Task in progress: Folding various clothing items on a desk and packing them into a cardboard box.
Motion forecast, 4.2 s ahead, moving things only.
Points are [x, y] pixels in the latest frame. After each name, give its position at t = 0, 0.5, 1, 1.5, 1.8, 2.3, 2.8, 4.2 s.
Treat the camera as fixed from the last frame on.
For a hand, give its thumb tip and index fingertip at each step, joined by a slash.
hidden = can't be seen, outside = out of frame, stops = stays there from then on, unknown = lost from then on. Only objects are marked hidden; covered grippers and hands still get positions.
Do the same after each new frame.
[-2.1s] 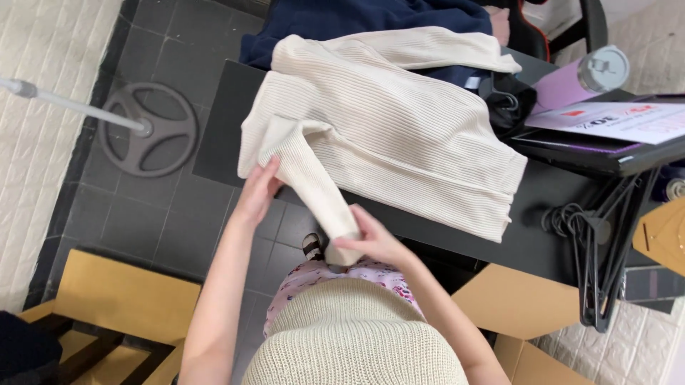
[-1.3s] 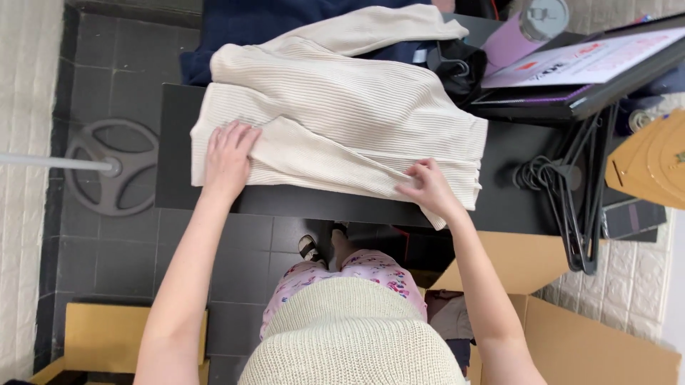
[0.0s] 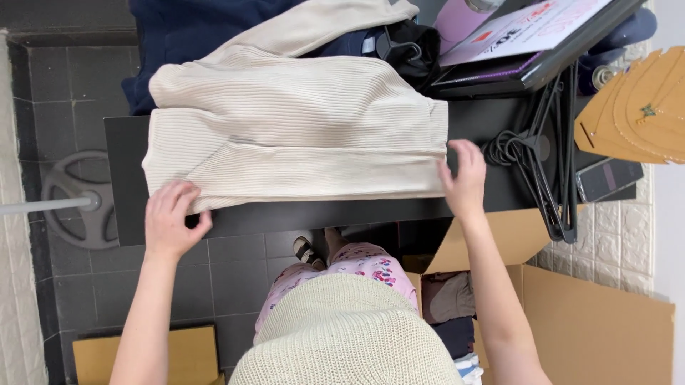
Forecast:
cream ribbed sweater: [298, 123] [299, 126] [294, 119] [303, 126] [300, 120] [297, 140] [300, 137] [296, 102]
left hand: [204, 208]/[201, 192] [176, 209]/[195, 198] [183, 129]/[178, 125] [235, 57]/[217, 56] [204, 42]/[202, 29] [161, 134]/[167, 128] [232, 101]/[218, 93] [182, 14]/[177, 12]
right hand: [434, 167]/[443, 146] [423, 193]/[412, 184] [411, 140]/[405, 129] [387, 90]/[384, 63] [404, 93]/[400, 84] [430, 126]/[424, 123] [392, 126]/[389, 109] [441, 45]/[433, 43]

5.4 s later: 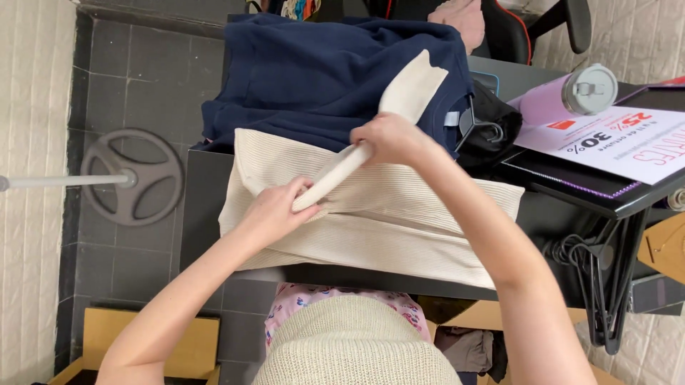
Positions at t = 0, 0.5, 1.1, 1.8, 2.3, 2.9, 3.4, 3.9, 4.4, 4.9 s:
cream ribbed sweater: [359, 212] [374, 216] [376, 217] [379, 213] [379, 215] [361, 225] [342, 225] [327, 236] [282, 207] [274, 207]
left hand: [318, 213]/[316, 190] [279, 215]/[275, 216] [290, 175]/[296, 176] [377, 179]/[390, 162] [453, 208]/[497, 207] [419, 202]/[418, 202] [435, 195]/[442, 200] [428, 183]/[415, 193] [239, 177]/[251, 178] [290, 191]/[316, 145]
right hand: [368, 168]/[360, 146] [497, 217]/[509, 213] [526, 225]/[525, 208] [500, 244]/[523, 248] [470, 245]/[497, 251] [403, 264]/[419, 244] [419, 254]/[443, 240] [383, 277]/[408, 257] [233, 263]/[235, 231] [297, 255]/[335, 243]

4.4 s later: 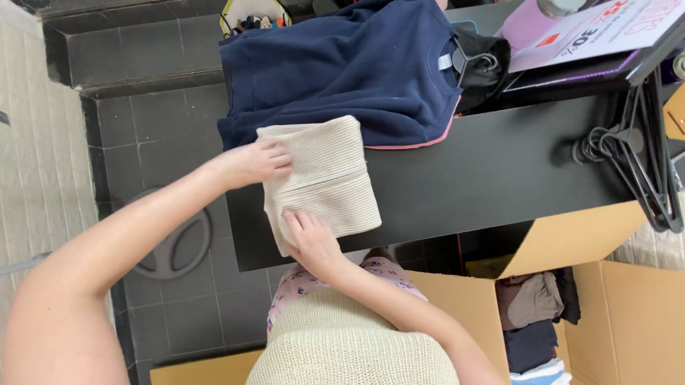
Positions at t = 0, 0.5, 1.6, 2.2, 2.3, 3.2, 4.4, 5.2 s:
cream ribbed sweater: [321, 184] [314, 186] [459, 184] [449, 191] [454, 195] [567, 363] [622, 303] [587, 295]
left hand: [275, 168]/[286, 166] [324, 165]/[334, 123] [419, 186]/[420, 187] [450, 172]/[416, 157] [465, 179]/[428, 164] [578, 367]/[582, 333] [615, 285]/[627, 282] [589, 276]/[595, 275]
right hand: [291, 248]/[286, 215] [348, 221]/[378, 205] [484, 247]/[488, 228] [480, 202]/[488, 196] [480, 204]/[483, 198] outside/[584, 381] [617, 326]/[632, 322] [577, 307]/[597, 305]

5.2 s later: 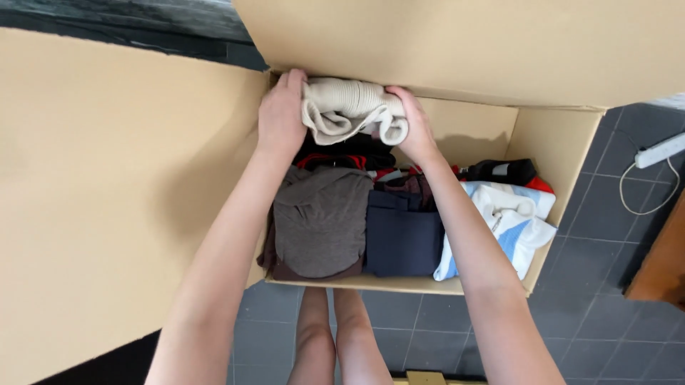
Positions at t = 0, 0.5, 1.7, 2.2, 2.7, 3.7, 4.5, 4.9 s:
cream ribbed sweater: [351, 109] [344, 117] [338, 132] [344, 139] [336, 149] [342, 130] [329, 145] [329, 145]
left hand: [306, 97]/[307, 85] [318, 125]/[332, 104] [349, 107]/[326, 95] [348, 107]/[326, 100] [341, 108]/[325, 103] [336, 113]/[324, 103] outside outside
right hand: [374, 129]/[384, 88] [368, 129]/[369, 108] [344, 103]/[346, 97] [337, 98]/[350, 106] [338, 93]/[336, 88] [347, 124]/[362, 105] [312, 384]/[307, 374] outside

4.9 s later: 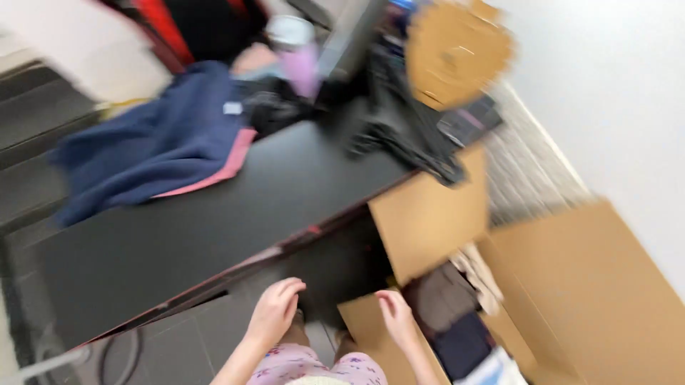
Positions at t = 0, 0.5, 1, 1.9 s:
navy sweatshirt on a hanger: [155, 144] [155, 144] [146, 149] outside
left hand: [293, 296]/[301, 292] [173, 279]/[148, 256] [167, 278]/[141, 256] [157, 283]/[140, 271]
right hand: [383, 300]/[377, 298] [243, 188]/[244, 183] [232, 139]/[240, 139] outside

